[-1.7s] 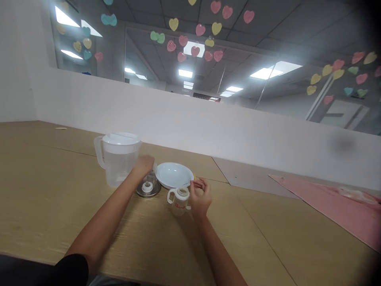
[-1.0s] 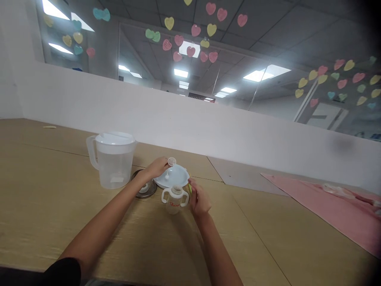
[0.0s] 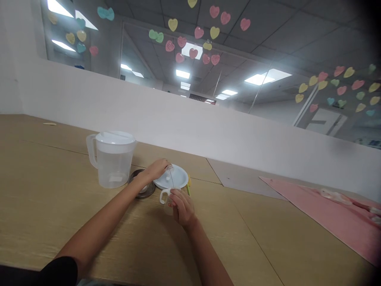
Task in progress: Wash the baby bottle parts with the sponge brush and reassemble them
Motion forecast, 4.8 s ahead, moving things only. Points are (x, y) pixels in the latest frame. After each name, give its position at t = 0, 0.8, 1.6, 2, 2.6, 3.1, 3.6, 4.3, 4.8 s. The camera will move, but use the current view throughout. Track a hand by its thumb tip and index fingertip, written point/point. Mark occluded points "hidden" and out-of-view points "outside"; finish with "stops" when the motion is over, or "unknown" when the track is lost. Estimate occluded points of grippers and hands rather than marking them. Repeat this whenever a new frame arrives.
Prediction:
clear bottle straw with round disc top: (169, 169) (170, 170) (171, 170) (176, 173) (180, 168) (177, 175) (178, 183) (177, 169) (171, 169)
thin wire straw brush: (173, 180) (176, 180) (176, 179) (180, 180) stops
left hand: (169, 167)/(168, 173) (169, 169)/(167, 174) (170, 169)/(168, 175) (174, 172)/(174, 176) (179, 177)/(177, 180) (179, 175)/(174, 179) (176, 179)/(173, 182) (179, 174)/(180, 174) (172, 169)/(173, 169)
right hand: (174, 202)/(168, 194) (179, 201)/(172, 194) (178, 200)/(171, 194) (184, 196)/(177, 190) (182, 190)/(178, 184) (184, 189)/(183, 196) (187, 188)/(185, 197) (188, 189)/(186, 202) (193, 193)/(190, 207)

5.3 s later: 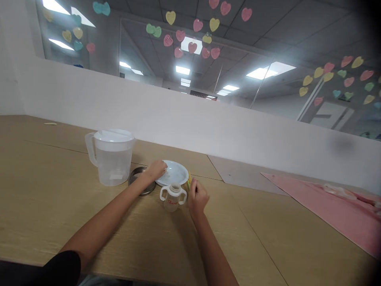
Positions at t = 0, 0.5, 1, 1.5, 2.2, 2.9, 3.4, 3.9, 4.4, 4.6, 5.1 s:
white screw ring with nipple: (141, 185) (141, 185) (141, 185) (141, 185) (141, 185) (141, 185) (141, 185) (141, 185) (140, 184) (146, 169) (185, 187)
clear bottle straw with round disc top: (166, 170) (170, 171) (175, 162) (178, 177) (175, 188) stops
left hand: (165, 169)/(166, 170) (171, 172)/(166, 175) (181, 163)/(180, 165) (178, 183)/(178, 182) (166, 176)/(170, 175) (154, 178)/(163, 177) (151, 180)/(159, 175) (143, 177)/(148, 175) (142, 182)/(141, 179) (146, 165)/(146, 164) (188, 179)/(183, 183)
right hand: (195, 180)/(192, 192) (190, 178)/(187, 191) (189, 178)/(185, 187) (190, 178)/(184, 188) (190, 181)/(185, 185) (185, 182)/(183, 185) (185, 182)/(183, 186) (185, 182)/(183, 187) (185, 182)/(183, 187) (189, 182)/(187, 182) (180, 190)/(189, 177)

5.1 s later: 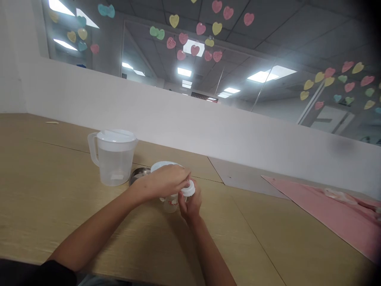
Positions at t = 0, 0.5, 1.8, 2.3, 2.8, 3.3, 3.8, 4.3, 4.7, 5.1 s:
white screw ring with nipple: (188, 188) (190, 188) (177, 187) stops
left hand: (190, 180)/(184, 185) (189, 177)/(186, 180) (169, 198)/(183, 185) (171, 198)/(184, 186) stops
right hand: (181, 191)/(190, 178) (183, 193)/(194, 181) (173, 191)/(178, 179) (173, 189)/(177, 184) (181, 188)/(181, 188) (188, 182)/(183, 182) (183, 188)/(178, 181) (174, 188)/(178, 182) (178, 191)/(179, 189) (180, 187)/(179, 187)

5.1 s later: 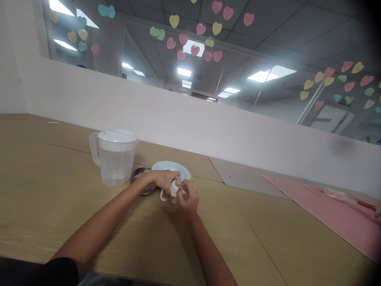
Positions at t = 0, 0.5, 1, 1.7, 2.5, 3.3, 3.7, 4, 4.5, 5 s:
right hand: (181, 187)/(180, 187) (181, 187)/(180, 188) (175, 191)/(176, 190) (186, 188)/(181, 185) (174, 189)/(180, 184) (176, 193)/(179, 190) (176, 194)/(174, 193) (178, 190)/(179, 185) (177, 189)/(182, 178) (172, 187)/(175, 183)

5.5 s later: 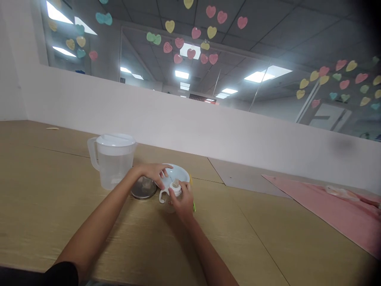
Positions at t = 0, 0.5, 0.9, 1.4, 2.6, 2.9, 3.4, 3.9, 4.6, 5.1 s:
clear dome bottle cap: (146, 184) (145, 181) (172, 168) (176, 182) stops
left hand: (163, 187)/(171, 168) (147, 184)/(150, 178) (172, 172)/(174, 163) (177, 187)/(179, 181) (179, 189)/(178, 184) (179, 189)/(177, 185) (179, 190)/(179, 184) (178, 191)/(179, 181) (178, 191)/(177, 184) (177, 191)/(175, 184)
right hand: (171, 188)/(175, 181) (171, 189)/(175, 181) (171, 189)/(179, 178) (171, 189)/(178, 179) (173, 189)/(178, 179) (173, 189)/(178, 180) (172, 189)/(177, 182) (170, 190)/(178, 184) (166, 194)/(176, 184) unknown

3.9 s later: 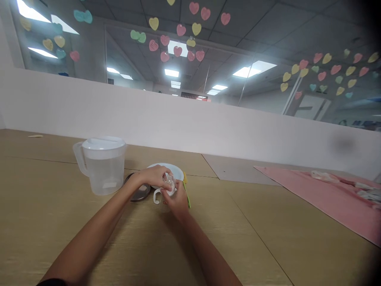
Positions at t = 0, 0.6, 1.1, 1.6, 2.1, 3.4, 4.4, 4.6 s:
white screw ring with nipple: (170, 189) (168, 191) (168, 190) (168, 190) (167, 189) (171, 188) (167, 169) (168, 169)
clear dome bottle cap: (168, 180) (168, 183) (169, 182) (167, 167) (161, 175) hidden hidden hidden
left hand: (171, 189)/(172, 179) (170, 189)/(169, 182) (170, 189)/(168, 183) (170, 173)/(169, 166) (161, 181)/(160, 176) (174, 188)/(170, 185) (169, 173)/(164, 168) (168, 170)/(163, 168)

